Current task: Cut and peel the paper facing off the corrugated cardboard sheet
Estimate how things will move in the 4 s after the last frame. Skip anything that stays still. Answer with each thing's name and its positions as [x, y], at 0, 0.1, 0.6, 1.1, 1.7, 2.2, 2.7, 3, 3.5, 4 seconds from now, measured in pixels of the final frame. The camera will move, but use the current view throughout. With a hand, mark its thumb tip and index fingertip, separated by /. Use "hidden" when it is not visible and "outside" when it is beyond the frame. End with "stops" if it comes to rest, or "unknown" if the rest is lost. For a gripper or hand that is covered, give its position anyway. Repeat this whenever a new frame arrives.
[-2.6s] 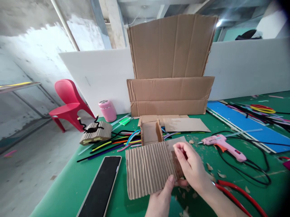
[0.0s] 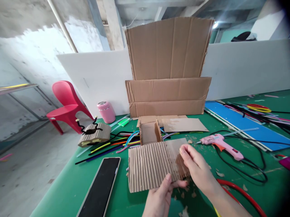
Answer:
left hand: [171, 173]/[181, 178] [170, 173]/[178, 171] [170, 179]/[174, 180] [170, 172]/[178, 170] [168, 170]/[178, 167] [175, 178]/[177, 174] [172, 172]/[176, 170] [174, 177]/[171, 169] [172, 171]/[178, 167] [170, 172]/[178, 174]
right hand: [183, 152]/[180, 155] [181, 154]/[179, 148] [174, 159]/[174, 163] [178, 156]/[182, 162] [182, 161]/[178, 156] [178, 162]/[178, 166] [178, 165]/[172, 162] [176, 163]/[176, 167] [186, 155]/[182, 145] [176, 167]/[175, 172]

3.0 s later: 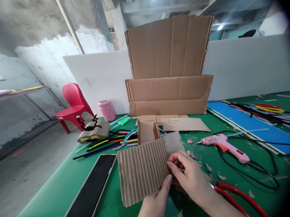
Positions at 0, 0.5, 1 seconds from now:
corrugated cardboard sheet: [153, 166] [155, 160] [154, 161]
left hand: [169, 177]/[167, 168] [166, 171]/[174, 167] [164, 172]/[173, 174]
right hand: [171, 162]/[172, 167] [182, 154]/[179, 143] [171, 167]/[170, 172]

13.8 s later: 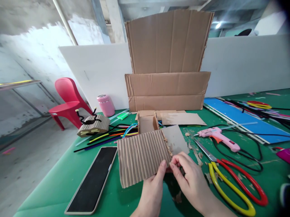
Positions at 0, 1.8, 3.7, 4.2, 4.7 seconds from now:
corrugated cardboard sheet: [152, 154] [154, 160] [157, 164] [159, 162] [159, 165]
right hand: [173, 165]/[174, 170] [181, 156]/[181, 161] [172, 146]/[174, 149] [183, 137]/[183, 143] [174, 141]/[174, 144]

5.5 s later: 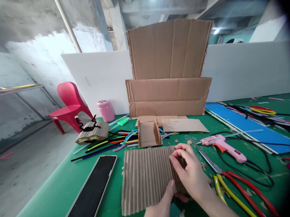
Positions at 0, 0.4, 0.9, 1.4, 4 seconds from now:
corrugated cardboard sheet: [157, 177] [156, 174] [156, 181] [157, 172] [150, 177]
left hand: [173, 177]/[180, 180] [171, 178]/[184, 187] [176, 183]/[181, 193] [169, 175]/[183, 182] [169, 179]/[166, 170]
right hand: [174, 157]/[174, 159] [178, 157]/[176, 160] [173, 158]/[173, 160] [183, 154]/[181, 156] [172, 165]/[172, 166]

